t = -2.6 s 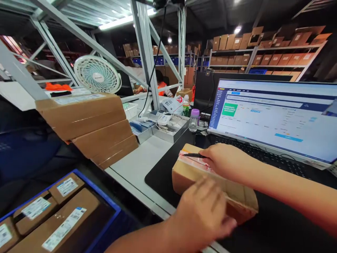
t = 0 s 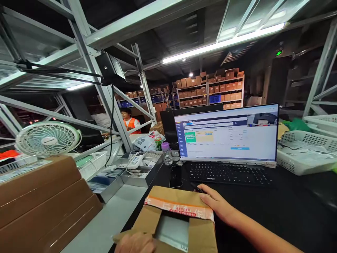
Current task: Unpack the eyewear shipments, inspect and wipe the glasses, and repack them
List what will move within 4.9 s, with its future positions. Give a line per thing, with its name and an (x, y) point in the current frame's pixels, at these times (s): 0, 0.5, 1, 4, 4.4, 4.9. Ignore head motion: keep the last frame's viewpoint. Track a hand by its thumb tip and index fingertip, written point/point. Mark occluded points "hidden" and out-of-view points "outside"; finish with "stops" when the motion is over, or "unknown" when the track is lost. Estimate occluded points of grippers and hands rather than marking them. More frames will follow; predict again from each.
brown cardboard shipping box with red-printed tape: (174, 223) (172, 246) (139, 248) (158, 226) (160, 235) (164, 230)
black utility knife: (198, 188) (194, 218) (207, 209) hidden hidden hidden
silver eyewear box sleeve: (173, 232) (157, 245) hidden (153, 221) (154, 232) (159, 226)
right hand: (201, 194)/(195, 195) (195, 244)/(190, 217) (207, 221)/(198, 204) (232, 174)/(227, 168) (165, 214)/(167, 223) (206, 251)/(184, 189)

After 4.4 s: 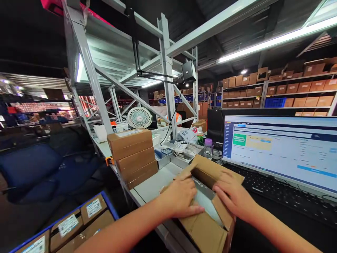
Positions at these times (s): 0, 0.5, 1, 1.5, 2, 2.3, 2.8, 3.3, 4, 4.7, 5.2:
brown cardboard shipping box with red-printed tape: (205, 204) (208, 198) (210, 201) (202, 197) (195, 196) (193, 207) (187, 174) (183, 154) stops
silver eyewear box sleeve: (204, 197) (204, 197) (205, 196) (197, 194) (195, 193) (197, 178) (285, 186) (316, 215) (269, 211) (268, 217) (254, 205)
left hand: (201, 208)/(193, 195) (187, 202)/(180, 173) (188, 198)/(182, 179) (206, 233)/(195, 204) (205, 236)/(194, 207) (202, 239)/(191, 211) unknown
right hand: (217, 188)/(216, 196) (248, 238)/(229, 181) (247, 234)/(229, 189) (216, 226)/(203, 182) (204, 217)/(202, 179) (206, 191)/(210, 153) (312, 190)/(300, 185) outside/(323, 212) (300, 251)/(282, 235) (307, 223)/(291, 219) outside/(303, 206)

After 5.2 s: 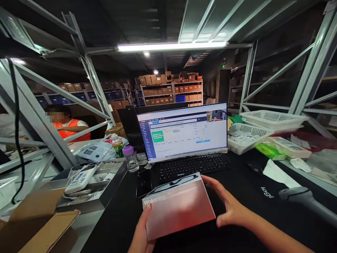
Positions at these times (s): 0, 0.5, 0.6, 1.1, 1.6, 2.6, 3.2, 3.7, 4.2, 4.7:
silver eyewear box sleeve: (178, 207) (176, 203) (177, 205) (176, 206) (183, 209) (183, 220) (179, 222) (179, 222) (179, 221) (181, 217)
left hand: (153, 203)/(156, 205) (156, 199)/(161, 201) (156, 200)/(160, 203) (154, 198)/(156, 201) (150, 196)/(153, 194) (193, 231)/(199, 213) (195, 234)/(199, 215) (195, 235)/(200, 215) (195, 236)/(199, 216) (198, 233)/(201, 211)
right hand: (219, 228)/(204, 179) (213, 210)/(207, 188) (213, 216)/(208, 178) (215, 224)/(202, 186) (209, 230)/(202, 183) (208, 250)/(200, 193) (210, 246)/(197, 198) (206, 248)/(196, 199) (207, 244)/(194, 207) (216, 236)/(196, 210)

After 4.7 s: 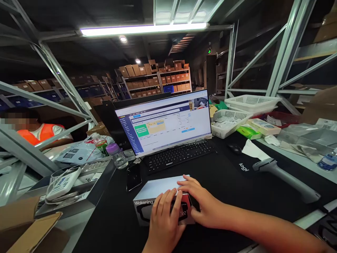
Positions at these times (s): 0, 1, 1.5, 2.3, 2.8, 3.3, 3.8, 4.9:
silver eyewear box sleeve: (163, 201) (150, 211) (139, 208) (132, 199) (135, 221) stops
black inner box tray: hidden (195, 183) (205, 182) (214, 186) stops
frosted plastic zip bag: hidden (193, 178) (211, 175) (221, 155) (199, 182) (187, 191) (182, 170) (156, 171)
black fabric eye mask: hidden hidden hidden hidden (191, 195) (177, 210) (163, 177) hidden
left hand: (181, 212)/(181, 193) (165, 205)/(168, 182) (156, 215)/(158, 181) (134, 200)/(115, 186) (137, 190)/(130, 181) (165, 214)/(171, 191) (140, 174)/(142, 174) (151, 186)/(156, 185)
right hand: (196, 210)/(177, 193) (211, 169)/(197, 161) (223, 165)/(211, 159) (220, 146)/(224, 148) (197, 149)/(196, 156) (181, 145)/(179, 149) (201, 137)/(206, 139) (169, 176)/(165, 182)

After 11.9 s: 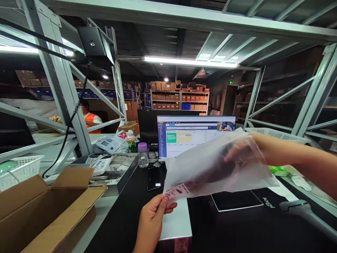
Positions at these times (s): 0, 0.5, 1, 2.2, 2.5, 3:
frosted plastic zip bag: (217, 167) (196, 165) (204, 215) stops
black fabric eye mask: (221, 166) (224, 134) (236, 151) (229, 178) (225, 205) (218, 204)
left hand: (168, 194)/(172, 196) (162, 195)/(162, 197) (147, 198)/(132, 187) (218, 180)/(215, 185) (221, 175)/(211, 180) (209, 181)/(202, 175)
right hand: (234, 161)/(225, 163) (246, 120)/(242, 116) (245, 142)/(232, 138) (252, 165)/(232, 155) (235, 170)/(222, 162) (252, 214)/(231, 208)

